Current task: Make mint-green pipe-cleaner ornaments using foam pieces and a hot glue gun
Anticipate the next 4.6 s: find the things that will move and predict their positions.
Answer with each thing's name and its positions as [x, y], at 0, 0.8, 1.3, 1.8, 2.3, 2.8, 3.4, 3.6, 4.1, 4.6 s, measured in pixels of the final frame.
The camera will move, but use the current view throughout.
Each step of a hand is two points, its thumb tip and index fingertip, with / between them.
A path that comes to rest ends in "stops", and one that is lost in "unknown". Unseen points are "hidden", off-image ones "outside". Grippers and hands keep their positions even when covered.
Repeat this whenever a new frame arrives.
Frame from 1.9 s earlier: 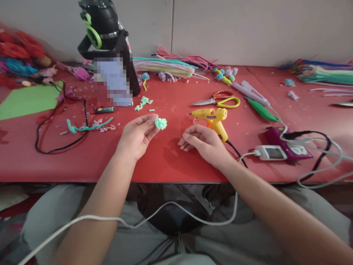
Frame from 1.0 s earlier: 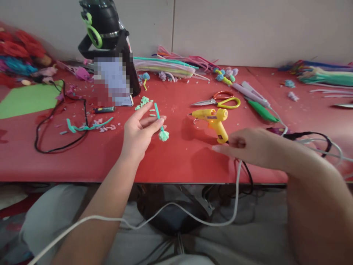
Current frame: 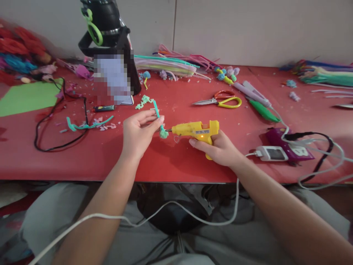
mint-green pipe-cleaner flower with stem: [162, 127] [162, 127] [162, 126] [160, 124] [140, 118] [148, 121] [162, 128] stops
yellow hot glue gun: [200, 132] [200, 132] [199, 132] [199, 133] [222, 113] stops
left hand: [166, 117]/[158, 112] [166, 118]/[159, 112] [166, 118]/[159, 112] [162, 116]/[155, 110] [142, 110]/[134, 104] [150, 113]/[143, 108] [165, 120]/[158, 115] stops
right hand: [190, 141]/[190, 144] [190, 141]/[191, 144] [191, 141]/[190, 144] [190, 143]/[187, 142] [208, 122]/[215, 125] [184, 131]/[181, 127] [174, 139]/[169, 139] [175, 139]/[170, 140] [175, 139]/[172, 141] [177, 140]/[174, 143]

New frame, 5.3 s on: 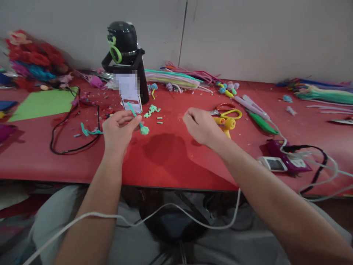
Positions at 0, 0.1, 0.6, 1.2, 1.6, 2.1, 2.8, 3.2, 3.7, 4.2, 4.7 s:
mint-green pipe-cleaner flower with stem: [140, 124] [141, 124] [141, 125] [142, 126] [160, 135] [172, 141] [179, 149] [184, 155] [180, 153] [177, 148] [183, 154]
small mint-green snippet: hidden hidden hidden [149, 114] [164, 124] [175, 132] [197, 141] hidden hidden hidden [204, 135]
left hand: [143, 116]/[136, 113] [143, 117]/[136, 113] [143, 118]/[137, 115] [144, 119]/[138, 115] [165, 128]/[159, 122] [179, 136]/[173, 129] [190, 143]/[182, 133] [192, 153]/[185, 142] [190, 150]/[181, 140] [188, 143]/[176, 135] [194, 148]/[186, 141]
right hand: [184, 116]/[188, 124] [177, 106]/[181, 114] [161, 111]/[158, 110] [153, 115]/[152, 117] [166, 123]/[166, 122] [177, 131]/[176, 129] [198, 143]/[193, 142] [190, 151]/[189, 152] [195, 144]/[203, 157] [202, 137]/[196, 137] [204, 137]/[204, 138]

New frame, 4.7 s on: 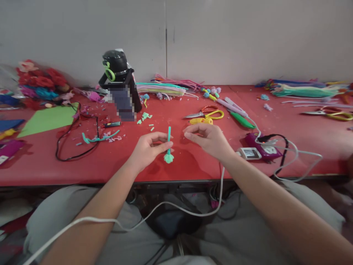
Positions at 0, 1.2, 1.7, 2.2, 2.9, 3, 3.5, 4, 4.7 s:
small mint-green snippet: [185, 133] [176, 143] [177, 141] [174, 150] [173, 152] [173, 152] hidden hidden hidden
left hand: [176, 144]/[171, 140] [180, 147]/[178, 149] [180, 144]/[176, 146] [174, 138]/[169, 140] [173, 137]/[168, 141] [172, 137]/[168, 141] [171, 137]/[166, 139] [174, 139]/[169, 141] [175, 139]/[171, 141]
right hand: [184, 134]/[186, 135] [176, 143]/[177, 147] [181, 142]/[179, 145] [178, 151]/[176, 154] [177, 154]/[173, 159] [177, 154]/[174, 159] [174, 148]/[180, 151] [173, 152]/[185, 150] [174, 154]/[186, 151]

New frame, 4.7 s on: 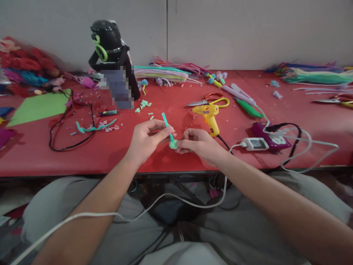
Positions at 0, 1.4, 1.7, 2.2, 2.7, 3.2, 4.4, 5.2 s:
mint-green pipe-cleaner flower with stem: [171, 136] [161, 131] [159, 129] [155, 124] [157, 125] [157, 125] [147, 119] [139, 122]
yellow hot glue gun: [208, 113] [208, 113] [199, 115] [190, 129] [188, 130] [189, 129] [192, 127] [206, 113]
left hand: [176, 128]/[171, 130] [166, 121]/[163, 122] [163, 119]/[160, 121] [158, 115]/[156, 117] [161, 115]/[158, 118] [162, 115]/[158, 118] [148, 108]/[147, 111] [144, 111]/[140, 113]
right hand: [175, 144]/[187, 141] [212, 129]/[213, 126] [195, 124]/[199, 126] [183, 137]/[185, 142] [181, 138]/[188, 143] [181, 138]/[188, 143] [182, 134]/[182, 133] [180, 102]/[178, 106]

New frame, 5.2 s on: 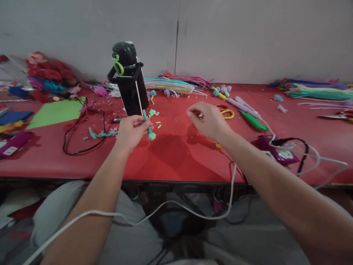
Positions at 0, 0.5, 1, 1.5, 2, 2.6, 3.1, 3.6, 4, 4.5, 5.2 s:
mint-green pipe-cleaner flower with stem: [149, 130] [148, 133] [155, 133] [179, 142] [176, 142] [176, 142] [177, 143] [179, 145] [180, 147] [179, 146] [179, 143]
small mint-green snippet: hidden hidden [163, 113] [193, 142] [190, 142] [190, 145] [191, 144] [186, 143] [182, 147] [182, 149] hidden
left hand: [155, 120]/[151, 122] [153, 124]/[149, 126] [160, 125]/[157, 127] [184, 131]/[180, 132] [181, 132]/[177, 132] [181, 133]/[178, 133] [182, 135]/[179, 134] [185, 136]/[181, 137] [187, 137]/[181, 138] [187, 135]/[181, 138] [185, 134]/[179, 135]
right hand: [189, 113]/[187, 117] [157, 113]/[157, 114] [168, 115]/[162, 114] [192, 139]/[194, 140] [191, 140]/[189, 135] [190, 142]/[193, 141] [190, 144]/[191, 142] [189, 145]/[188, 145] [184, 147]/[182, 149] [183, 149]/[181, 153] [184, 142]/[190, 147]

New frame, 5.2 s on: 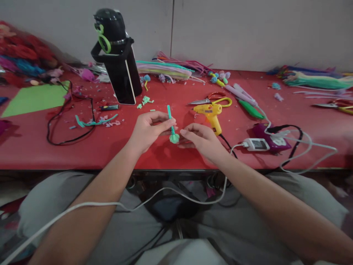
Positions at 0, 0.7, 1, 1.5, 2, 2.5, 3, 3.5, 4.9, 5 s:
mint-green pipe-cleaner flower with stem: [173, 130] [174, 132] [174, 132] [175, 132] [175, 132] [168, 128] [167, 127] [165, 126] [162, 125] [162, 125]
yellow hot glue gun: [211, 112] [211, 112] [211, 112] [211, 112] [211, 112] [211, 112] [211, 112] [208, 111] [195, 130] [194, 130]
left hand: [180, 121]/[173, 122] [181, 124]/[177, 122] [181, 125]/[177, 123] [182, 125]/[178, 124] [182, 126]/[177, 125] [173, 117]/[171, 118] [171, 116]/[169, 116] [171, 116]/[169, 118] [167, 115]/[166, 117] [167, 115]/[166, 117]
right hand: [178, 130]/[184, 135] [177, 136]/[189, 135] [176, 137]/[189, 135] [176, 139]/[189, 135] [177, 139]/[189, 136] [200, 130]/[202, 136] [225, 130]/[226, 131] [195, 119]/[198, 121] [184, 139]/[189, 141] [184, 139]/[189, 141]

